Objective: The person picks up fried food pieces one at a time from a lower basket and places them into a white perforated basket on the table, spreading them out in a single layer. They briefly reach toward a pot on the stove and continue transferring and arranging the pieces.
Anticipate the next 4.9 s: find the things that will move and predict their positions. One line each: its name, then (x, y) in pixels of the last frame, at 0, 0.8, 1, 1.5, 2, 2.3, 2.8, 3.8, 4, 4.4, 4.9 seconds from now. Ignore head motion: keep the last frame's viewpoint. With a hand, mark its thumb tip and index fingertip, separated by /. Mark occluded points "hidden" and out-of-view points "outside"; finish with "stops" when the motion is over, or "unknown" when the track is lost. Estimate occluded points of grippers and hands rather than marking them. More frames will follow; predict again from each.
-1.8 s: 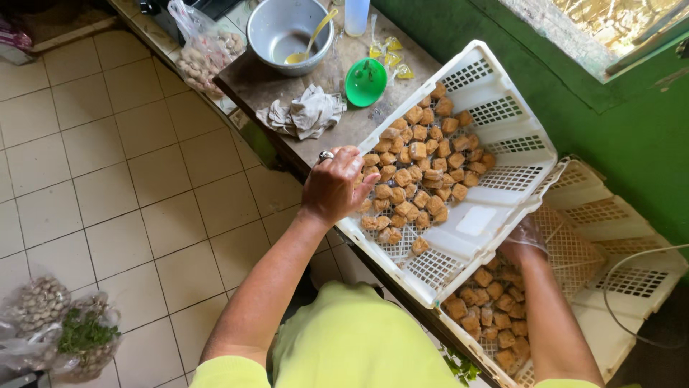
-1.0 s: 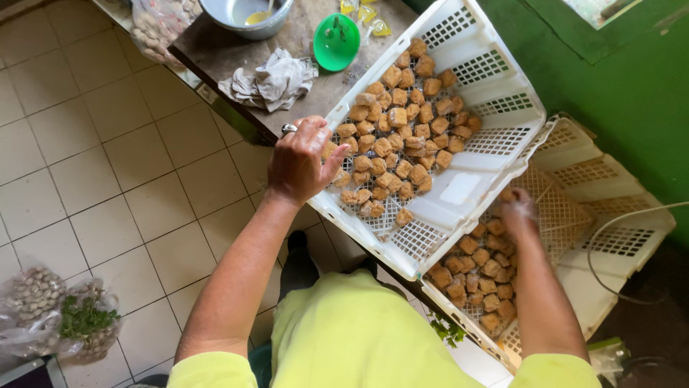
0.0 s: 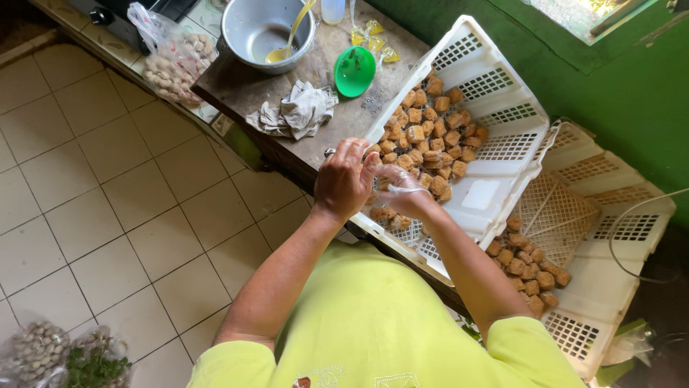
fried tofu cube: (470, 195) (384, 181) hidden hidden hidden hidden hidden hidden hidden hidden hidden
left hand: (375, 154)/(366, 142) (373, 156)/(361, 146) (372, 156)/(360, 146) (371, 155)/(359, 144) (373, 156)/(361, 145) (374, 157)/(362, 146) (372, 170)/(362, 153) (360, 169)/(340, 153) (363, 164)/(341, 149) (369, 167)/(349, 149) (372, 176)/(357, 157)
right hand: (375, 196)/(373, 176) (378, 191)/(380, 180) (389, 173)/(391, 160) (377, 151)/(380, 129) (357, 197)/(356, 186) (356, 190)/(359, 183) (401, 217)/(404, 200) (491, 217)/(489, 201) (473, 203)/(480, 186) (479, 202)/(476, 191) (483, 144)/(483, 135)

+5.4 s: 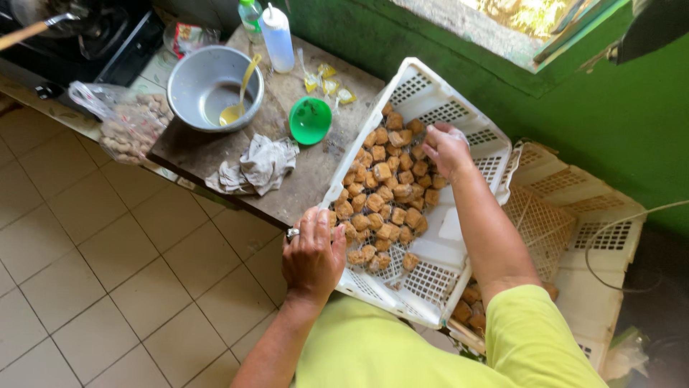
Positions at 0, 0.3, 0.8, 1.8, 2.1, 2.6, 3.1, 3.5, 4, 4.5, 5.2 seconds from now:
fried tofu cube: hidden hidden hidden hidden hidden (514, 241) (404, 240) (395, 245) stops
left hand: (341, 229)/(324, 211) (339, 229)/(322, 212) (333, 228)/(317, 213) (328, 222)/(307, 212) (334, 217)/(312, 203) (343, 217)/(320, 201) (344, 217)/(324, 201) (341, 216)/(322, 199) (338, 217)/(319, 203) (329, 224)/(313, 212) (336, 214)/(318, 201)
right hand: (427, 120)/(430, 116) (431, 142)/(433, 132) (500, 227)/(506, 214) (492, 239)/(501, 241) (487, 248)/(475, 233) (511, 235)/(511, 218) (407, 260)/(400, 249) (395, 250)/(392, 238) (396, 243)/(391, 229) (532, 319)/(540, 303) (517, 271)/(525, 257)

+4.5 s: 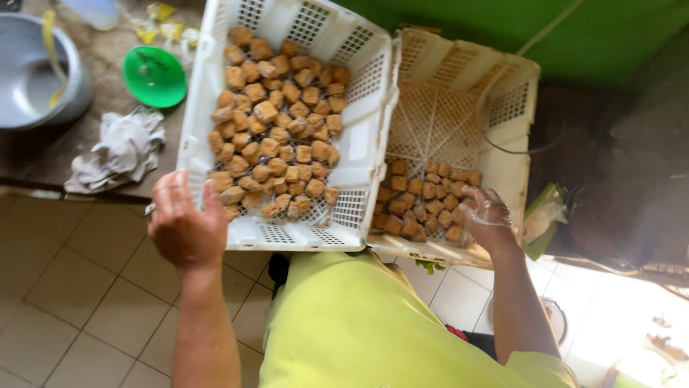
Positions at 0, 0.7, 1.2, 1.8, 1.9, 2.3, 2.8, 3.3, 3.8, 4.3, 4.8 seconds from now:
left hand: (210, 182)/(184, 174) (207, 169)/(178, 161) (262, 253)/(227, 210) (286, 265)/(303, 272) (279, 271)/(297, 278) (255, 294)/(279, 293) (225, 298)/(249, 289) (243, 267)/(224, 238) (244, 199)/(221, 177) (248, 199)/(224, 181) (254, 192)/(233, 181)
right hand: (460, 206)/(465, 189) (442, 167)/(447, 151) (434, 127)/(425, 132) (312, 117)/(309, 122) (297, 81)/(293, 90) (190, 76)/(190, 108) (32, 111)/(54, 143) (267, 93)/(257, 100) (444, 177)/(447, 153) (432, 190)/(442, 166) (440, 176)/(424, 165)

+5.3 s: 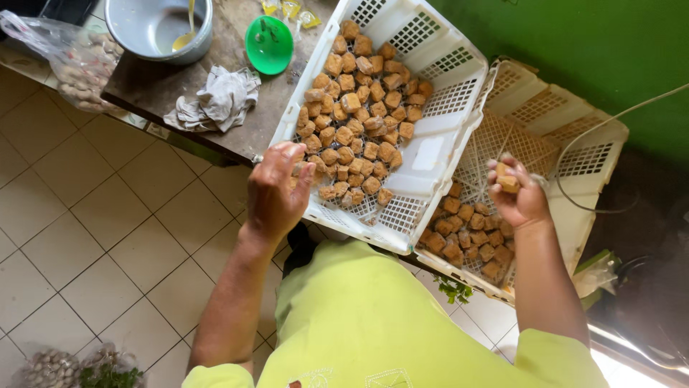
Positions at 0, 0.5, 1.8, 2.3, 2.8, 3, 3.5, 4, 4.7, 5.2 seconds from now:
fried tofu cube: (506, 179) (378, 200) (373, 209) stops
left hand: (311, 164)/(303, 148) (318, 165)/(310, 145) (304, 169)/(293, 157) (308, 160)/(297, 144) (318, 164)/(306, 146) (319, 167)/(308, 149) (318, 165)/(306, 148) (312, 170)/(299, 156) (317, 158)/(302, 141) (311, 155)/(306, 135)
right hand: (505, 165)/(503, 154) (371, 192)/(361, 185) (508, 240)/(509, 218) (505, 227)/(495, 211) (512, 224)/(506, 213) (516, 241)/(506, 215) (507, 222)/(504, 200) (499, 204)/(498, 192) (485, 209)/(470, 183) (486, 198)/(469, 184)

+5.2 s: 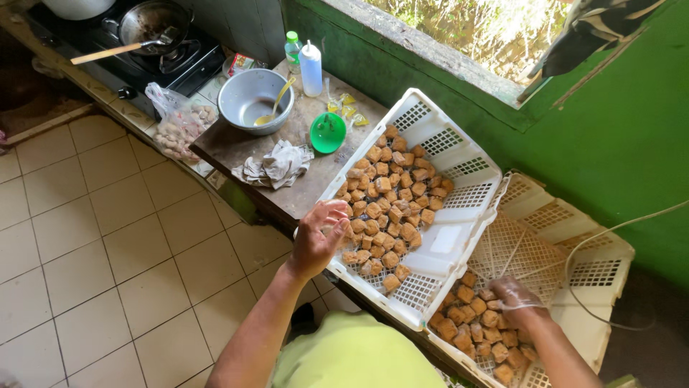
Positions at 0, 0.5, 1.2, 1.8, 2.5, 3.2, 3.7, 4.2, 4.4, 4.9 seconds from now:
fried tofu cube: hidden (497, 293) (490, 284) (473, 270) (367, 264) (349, 261) hidden hidden hidden hidden
left hand: (351, 223)/(349, 206) (368, 244)/(365, 225) (364, 245)/(361, 228) (359, 247)/(356, 231) (357, 253)/(356, 237) (322, 249)/(336, 231) (369, 257)/(359, 237) (364, 244)/(353, 229) (362, 239)/(350, 226) (365, 244)/(355, 228)
right hand: (502, 299)/(485, 283) (484, 297)/(492, 282) (506, 266)/(501, 262) (483, 279)/(465, 261) (377, 284)/(370, 274) (351, 262)/(346, 253) (497, 313)/(503, 293) (460, 299)/(460, 282) (461, 287)/(455, 271) (441, 287)/(447, 265)

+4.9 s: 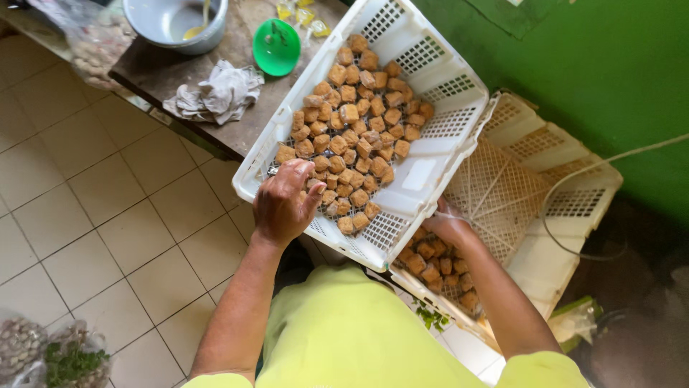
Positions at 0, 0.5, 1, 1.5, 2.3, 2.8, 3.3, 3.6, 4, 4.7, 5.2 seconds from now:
fried tofu cube: hidden hidden (484, 198) (329, 161) hidden hidden hidden hidden hidden hidden hidden
fried tofu cube: hidden hidden hidden hidden hidden hidden hidden (454, 212) (432, 145) (384, 129) hidden
left hand: (323, 184)/(310, 165) (309, 182)/(306, 167) (283, 183)/(286, 167) (246, 183)/(255, 153) (259, 190)/(263, 160) (297, 188)/(288, 162) (303, 176)/(290, 155) (306, 180)/(294, 159) (316, 193)/(304, 167) (316, 196)/(306, 171) (310, 186)/(298, 164)
right hand: (415, 218)/(424, 195) (424, 207)/(422, 204) (475, 199)/(475, 192) (337, 159)/(338, 148) (446, 176)/(454, 165) (447, 250)/(437, 230) (445, 226)/(435, 209) (449, 218)/(451, 199) (438, 139)/(437, 120) (378, 127)/(378, 114) (438, 176)/(441, 160)

